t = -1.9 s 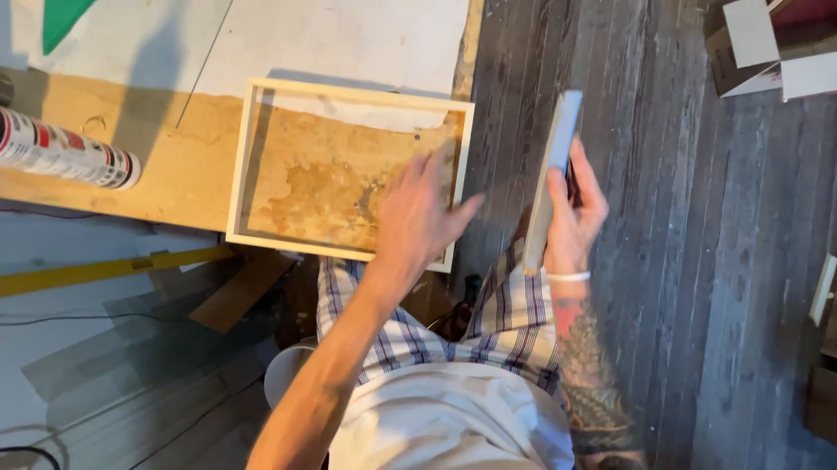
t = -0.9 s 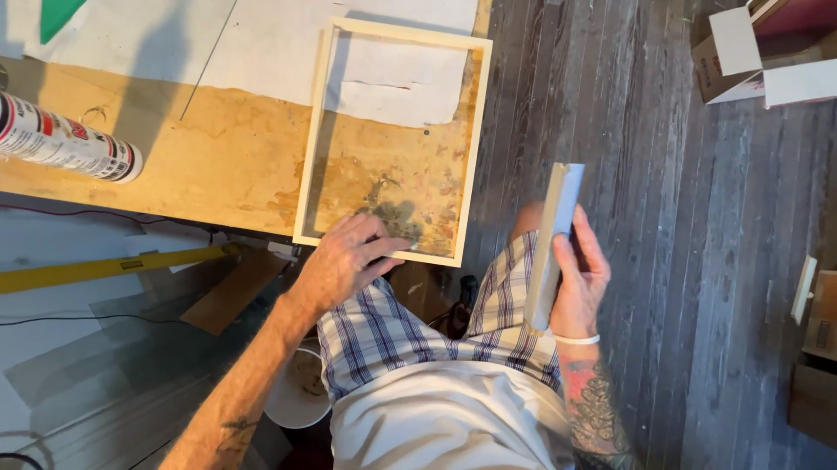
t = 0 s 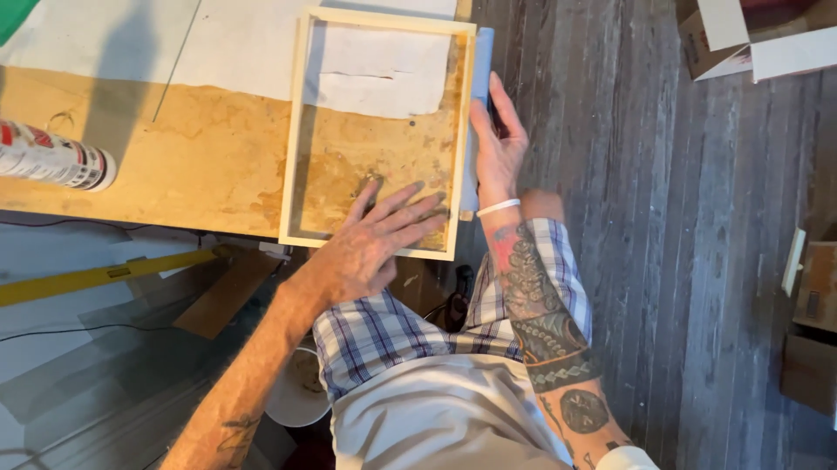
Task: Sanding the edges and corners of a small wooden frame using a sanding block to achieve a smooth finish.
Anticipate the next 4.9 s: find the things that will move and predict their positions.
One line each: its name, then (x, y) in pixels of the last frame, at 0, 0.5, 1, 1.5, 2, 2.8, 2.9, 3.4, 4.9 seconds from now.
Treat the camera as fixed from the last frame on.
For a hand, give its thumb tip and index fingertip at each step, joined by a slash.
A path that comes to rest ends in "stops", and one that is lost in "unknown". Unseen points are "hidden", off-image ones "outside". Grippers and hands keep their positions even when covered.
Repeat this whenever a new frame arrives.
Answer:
blue sanding block: (477, 123) (466, 194) (477, 120) (480, 71) (489, 54) (485, 105) (467, 217) (464, 228) (463, 243)
left hand: (387, 260)/(444, 218) (442, 264)/(457, 203) (443, 264)/(458, 205) (443, 266)/(457, 203) (440, 273)/(459, 201) (440, 264)/(456, 203) stops
right hand: (475, 107)/(494, 80) (465, 182)/(483, 147) (475, 109)/(492, 75) (479, 63)/(498, 32) (495, 42)/(507, 7) (481, 89)/(500, 55) (464, 205)/(487, 168) (464, 218)/(481, 180) (461, 230)/(481, 192)

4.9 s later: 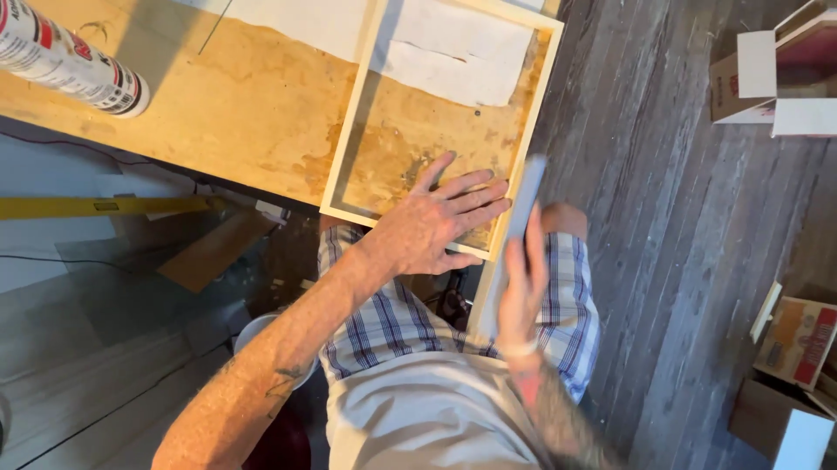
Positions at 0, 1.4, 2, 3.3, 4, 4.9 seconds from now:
blue sanding block: (509, 248) (565, 89) (570, 55) (505, 258) (540, 149) (498, 257)
left hand: (478, 261)/(508, 206) (482, 262)/(513, 204) (481, 271)/(513, 203) (479, 263)/(512, 206) (481, 262)/(508, 193) (489, 270)/(505, 189)
right hand: (511, 235)/(536, 200) (565, 71)/(591, 38) (572, 41)/(594, 12) (510, 250)/(533, 216) (543, 141)/(569, 109) (489, 283)/(502, 242)

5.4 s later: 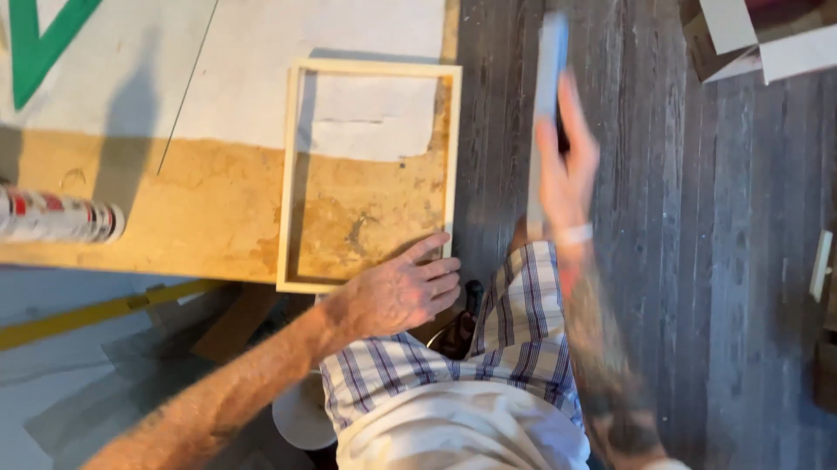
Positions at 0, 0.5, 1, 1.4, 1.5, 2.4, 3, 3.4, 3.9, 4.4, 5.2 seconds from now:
light wooden frame: (370, 178) (365, 186) (365, 186) (366, 181) (366, 182) (373, 178) (370, 182) (370, 186) (373, 182) (372, 187) (388, 247)
blue sanding block: (547, 125) (581, 319) (582, 315) (572, 316) (571, 319) (518, 300) (458, 282) (465, 185) (469, 96) (467, 81) (587, 315)
left hand: (420, 297)/(455, 294) (427, 49)/(458, 18) (400, 141)/(430, 135) (429, 326)/(425, 299) (430, 327)/(430, 294) (425, 306)/(447, 264) (431, 307)/(446, 272) (425, 308)/(444, 273) (427, 307)/(446, 270) (429, 308)/(446, 272) (464, 425)/(482, 384)
right hand: (543, 122)/(569, 79) (581, 311)/(597, 274) (580, 311)/(595, 274) (568, 312)/(583, 276) (567, 313)/(582, 277) (520, 289)/(530, 255) (458, 273)/(475, 238) (462, 178)/(479, 142) (471, 99)/(489, 65) (470, 80)/(487, 45) (597, 309)/(617, 274)

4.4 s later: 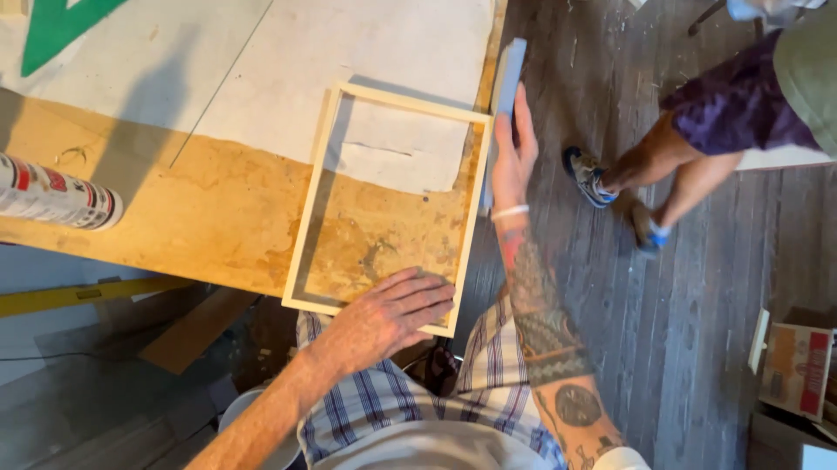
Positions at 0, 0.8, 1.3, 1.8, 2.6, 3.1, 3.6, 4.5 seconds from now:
light wooden frame: (390, 209) (411, 272) (389, 316) (360, 312) (310, 299) (311, 336) (296, 373) (293, 159)
blue sanding block: (502, 125) (578, 356) (527, 275) (422, 162) (443, 152) stops
left hand: (431, 337)/(454, 303) (476, 464)/(497, 423) outside outside (332, 366)/(331, 385) (345, 388)/(344, 401) outside/(373, 464) (365, 225)/(372, 212)
right hand: (500, 125)/(520, 96) (593, 357)/(612, 326) (533, 283)/(551, 245) (404, 175)/(394, 138) outside outside outside (539, 351)/(542, 333)

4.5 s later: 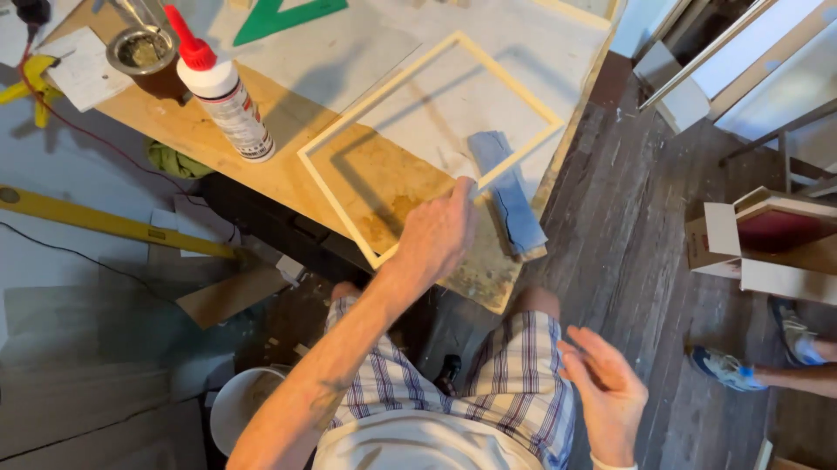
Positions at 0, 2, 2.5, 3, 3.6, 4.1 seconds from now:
light wooden frame: (429, 146) (260, 262) hidden hidden (251, 340) (161, 353)
clear glass pane: (327, 55) (324, 45) (354, 72) (353, 87) (344, 147) (350, 147)
left hand: (461, 211)/(470, 201) outside unknown
right hand: (573, 355)/(577, 341) (294, 113)/(295, 103) (372, 38)/(394, 12) (375, 63)/(393, 19) (375, 128)/(397, 79) (352, 231)/(325, 186)

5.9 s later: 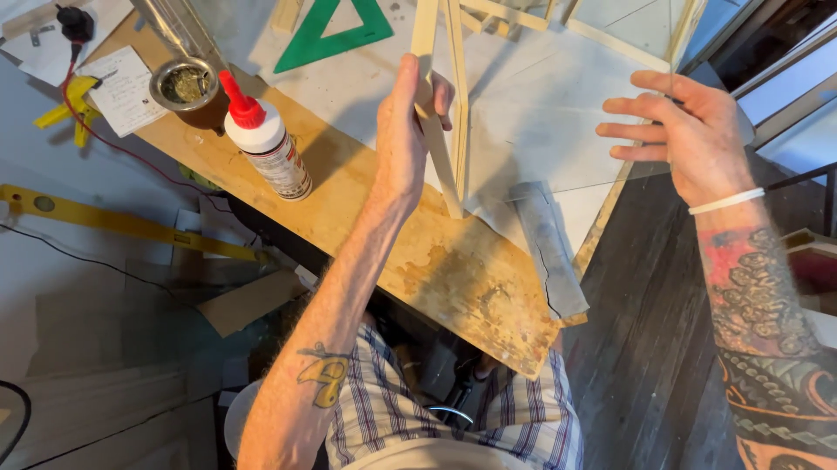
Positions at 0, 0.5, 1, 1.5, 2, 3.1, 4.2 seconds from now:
light wooden frame: (442, 85) (440, 82) (453, 78) (458, 78) (453, 75) (440, 103) (688, 36)
clear glass pane: (575, 111) (570, 105) (559, 107) (496, 86) (465, 82) (443, 106) (688, 36)
left hand: (410, 63)/(439, 119) (408, 68)/(437, 126) (418, 67)/(451, 125) (439, 61)/(435, 24) (447, 76)/(420, 22) (408, 69)/(383, 72) (635, 104)/(617, 93)
right hand: (639, 95)/(634, 73) (622, 91)/(621, 74) (612, 73)/(607, 63) (512, 22)/outside (480, 64)/(487, 22) (495, 155)/(492, 166) (759, 15)/(757, 3)

